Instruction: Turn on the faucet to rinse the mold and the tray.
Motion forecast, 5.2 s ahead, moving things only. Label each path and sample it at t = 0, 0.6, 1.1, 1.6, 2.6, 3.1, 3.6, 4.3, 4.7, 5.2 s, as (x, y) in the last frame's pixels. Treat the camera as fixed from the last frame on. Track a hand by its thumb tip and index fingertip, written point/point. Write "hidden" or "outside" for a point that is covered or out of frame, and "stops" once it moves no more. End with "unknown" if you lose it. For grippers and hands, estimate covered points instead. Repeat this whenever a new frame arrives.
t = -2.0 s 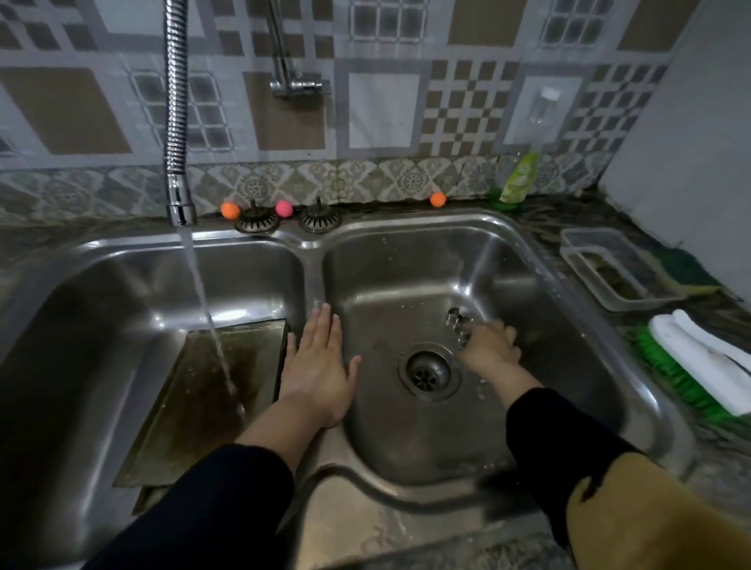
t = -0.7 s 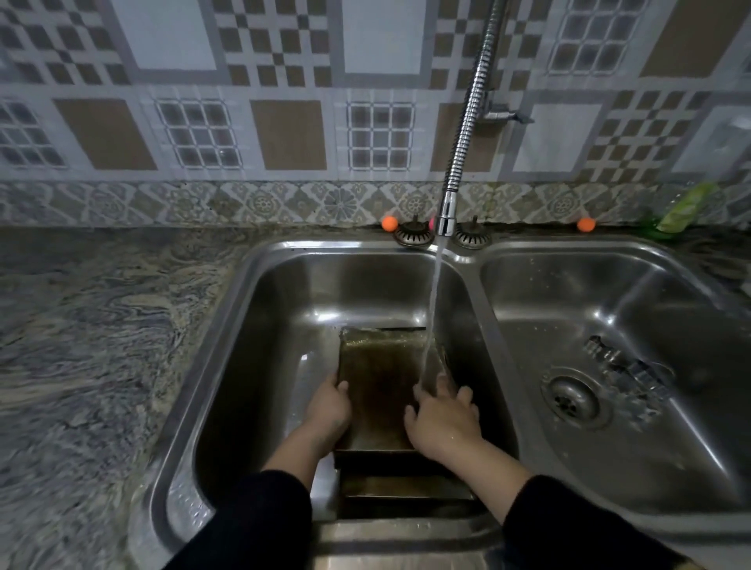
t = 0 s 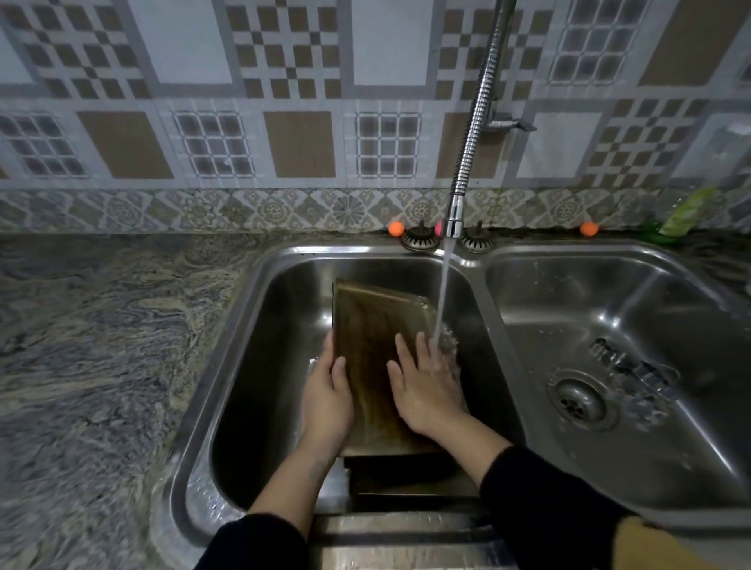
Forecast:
stained metal baking tray: (385, 370) (450, 313) (421, 377) (419, 373) (552, 254) (589, 368) (552, 380) (561, 382) stops
stained metal baking tray: (399, 475) (399, 475) (399, 475) (399, 475) (399, 475) (399, 475) (399, 475) (399, 475) (399, 475) (411, 410)
left hand: (340, 353)/(338, 321) (448, 361)/(437, 310) (443, 286)/(429, 251) (379, 288)/(356, 267) (532, 265)/(515, 211) (549, 359)/(508, 323) (543, 357)/(506, 319) (542, 361)/(507, 323) (407, 407)/(392, 380) (405, 412)/(385, 390)
right hand: (391, 360)/(401, 332) (442, 256)/(477, 226) (463, 281)/(469, 243) (459, 269)/(470, 234) (561, 269)/(570, 250) (612, 372)/(639, 343) (578, 388)/(605, 360) (566, 360)/(566, 337) (432, 399)/(432, 367) (442, 377)/(449, 355)

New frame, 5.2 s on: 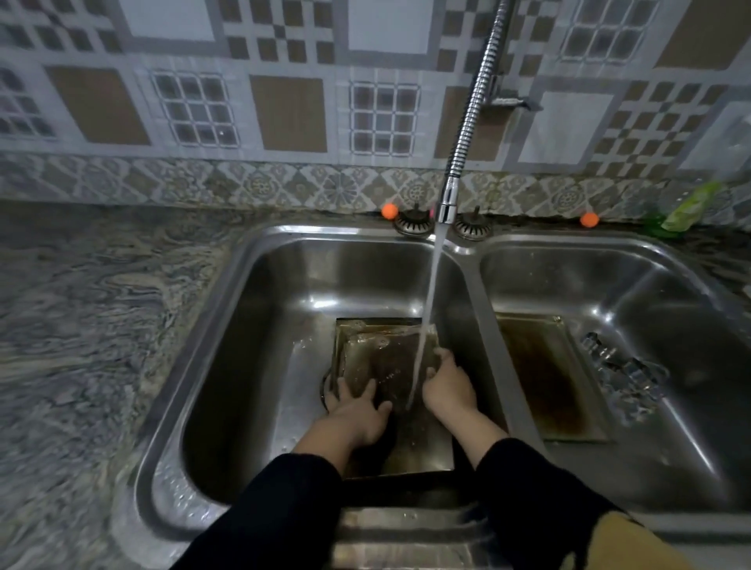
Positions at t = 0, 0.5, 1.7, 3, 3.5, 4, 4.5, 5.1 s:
stained metal baking tray: (393, 402) (408, 393) (399, 354) (509, 255) (628, 215) (616, 341) (583, 386) (565, 376)
left hand: (389, 401)/(370, 377) (429, 353)/(423, 326) (391, 282)/(367, 244) (497, 315)/(474, 258) (537, 239)/(547, 179) (548, 336)/(521, 300) (527, 355)/(494, 309) (528, 357)/(494, 312)
right hand: (428, 367)/(437, 345) (438, 337)/(443, 311) (396, 246)/(415, 222) (606, 186)/(599, 182) (629, 200)/(622, 193) (629, 351)/(642, 317) (581, 400)/(614, 366) (561, 379)/(573, 352)

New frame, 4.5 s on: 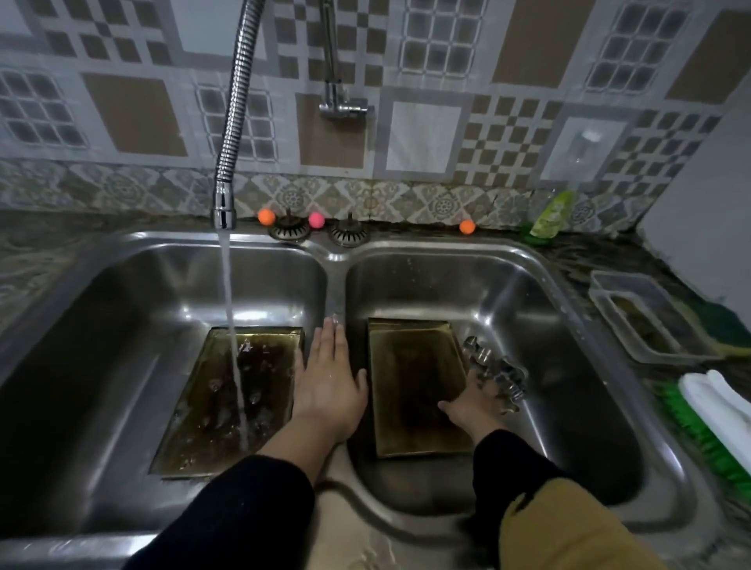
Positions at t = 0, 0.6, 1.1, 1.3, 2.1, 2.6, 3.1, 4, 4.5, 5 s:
stained metal baking tray: (420, 390) (383, 382) stops
stained metal baking tray: (232, 400) (232, 400) (232, 400) (232, 400) (230, 398) (205, 388) (214, 379) (203, 345) (194, 370) (252, 323)
left hand: (362, 361)/(336, 315) (365, 363)/(339, 318) (228, 396)/(226, 374) (209, 405)/(212, 380) (230, 419)/(218, 389) (266, 379)/(267, 337) (219, 335)/(220, 314) (196, 312)/(186, 271) (248, 294)/(244, 253) (235, 287)/(221, 259)
right hand: (439, 404)/(477, 368) (410, 384)/(432, 356) (239, 395)/(257, 362) (230, 440)/(279, 404) (259, 396)/(301, 386) (238, 345)/(252, 332) (225, 338)/(257, 312) (195, 257)/(231, 230) (262, 253)/(271, 225) (313, 209)/(328, 180)

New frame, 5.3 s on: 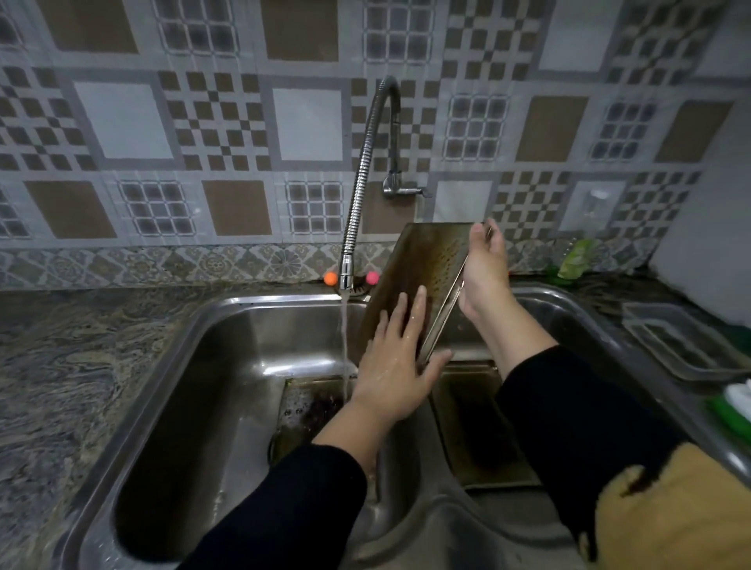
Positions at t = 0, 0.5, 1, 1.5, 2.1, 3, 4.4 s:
stained metal baking tray: (417, 294) (502, 318) (498, 399) (488, 422) stops
stained metal baking tray: (319, 423) (319, 423) (319, 423) (319, 423) (319, 423) (336, 446) (347, 425)
left hand: (448, 346)/(422, 286) (481, 327)/(479, 276) (461, 388)/(435, 354) (447, 397)/(417, 356) (428, 392)/(414, 366) (318, 449)/(303, 424) (312, 403)/(300, 380)
right hand: (476, 228)/(485, 217) (502, 267)/(501, 258) (525, 397)/(535, 365) (508, 427)/(534, 394) (446, 387)/(444, 366) (346, 440)/(371, 421) (369, 367)/(377, 343)

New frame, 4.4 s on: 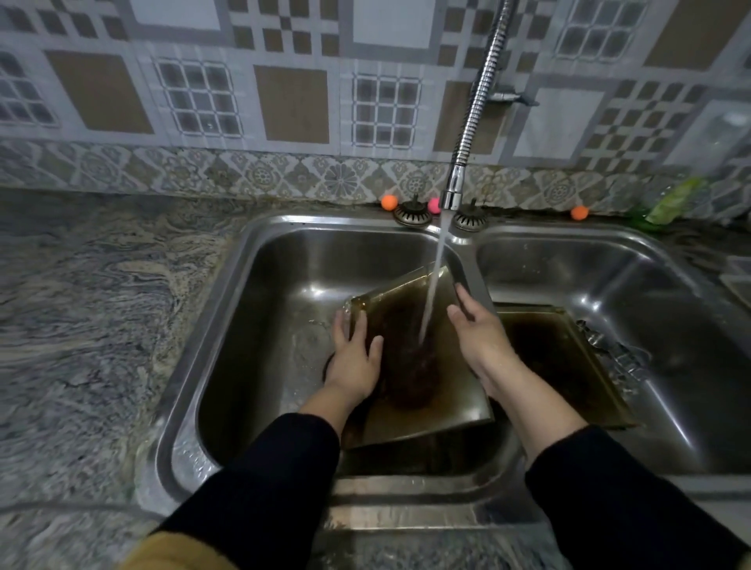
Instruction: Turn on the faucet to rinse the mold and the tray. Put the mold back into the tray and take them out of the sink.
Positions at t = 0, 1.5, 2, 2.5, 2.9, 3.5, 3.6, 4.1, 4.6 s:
stained metal baking tray: (411, 358) (421, 323) (526, 211) (574, 258) (566, 364) (556, 376) stops
chrome faucet lever: (527, 100) (527, 100) (527, 100) (527, 100) (527, 100) (527, 100) (527, 100) (529, 97) (526, 78)
left hand: (379, 334)/(362, 310) (384, 273)/(366, 252) (532, 280)/(524, 214) (565, 251)/(551, 205) (529, 356)/(497, 316) (537, 253)/(525, 227) (527, 169)/(529, 134) (472, 130)/(500, 61) (466, 139)/(491, 75)
right hand: (452, 303)/(459, 278) (500, 219)/(505, 205) (600, 129)/(584, 132) (615, 268)/(615, 248) (593, 371)/(624, 338) (576, 299)/(577, 272) (564, 243)/(558, 219) (532, 112)/(526, 98) (528, 75)/(526, 76)

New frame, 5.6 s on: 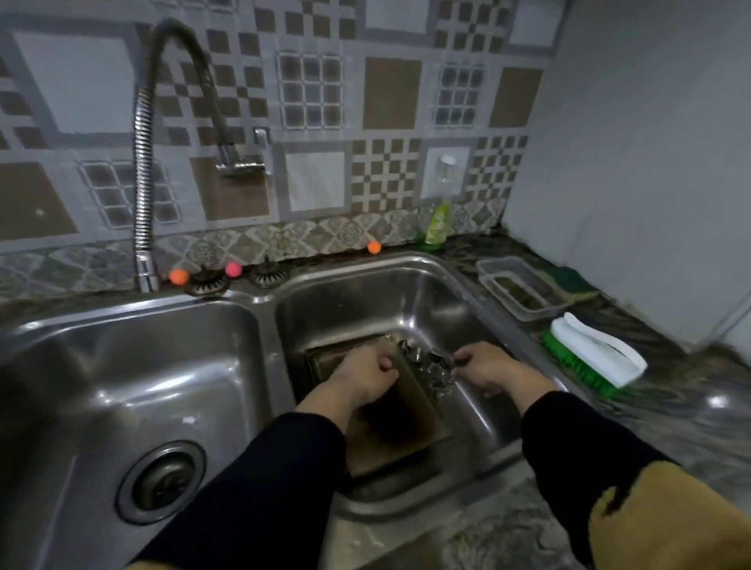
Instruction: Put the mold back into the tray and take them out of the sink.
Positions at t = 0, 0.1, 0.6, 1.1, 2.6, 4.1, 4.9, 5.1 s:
stained metal baking tray: hidden hidden hidden hidden hidden (393, 295) (365, 166) (357, 157)
stained metal baking tray: hidden hidden hidden hidden hidden (397, 303) (370, 179) (363, 172)
stained metal baking tray: hidden hidden hidden hidden hidden (395, 311) (372, 196) (365, 189)
stained metal baking tray: (378, 409) (378, 409) (378, 409) (378, 409) (379, 410) (401, 320) (377, 214) (371, 208)
bunch of metal cookie cutter molds: (428, 365) (428, 365) (428, 360) (425, 359) (378, 400) (389, 307) (382, 212) (375, 206)
left hand: (396, 369)/(397, 354) (418, 370)/(422, 358) (452, 391)/(421, 342) (444, 399)/(421, 349) (396, 405)/(336, 375) (395, 304)/(348, 290) (383, 212)/(315, 171) (373, 206)/(304, 163)
right hand: (451, 374)/(451, 365) (459, 376)/(457, 365) (448, 371)/(428, 345) (441, 376)/(425, 354) (396, 393)/(397, 361) (400, 280)/(396, 263) (402, 188)/(412, 123) (393, 179)/(406, 111)

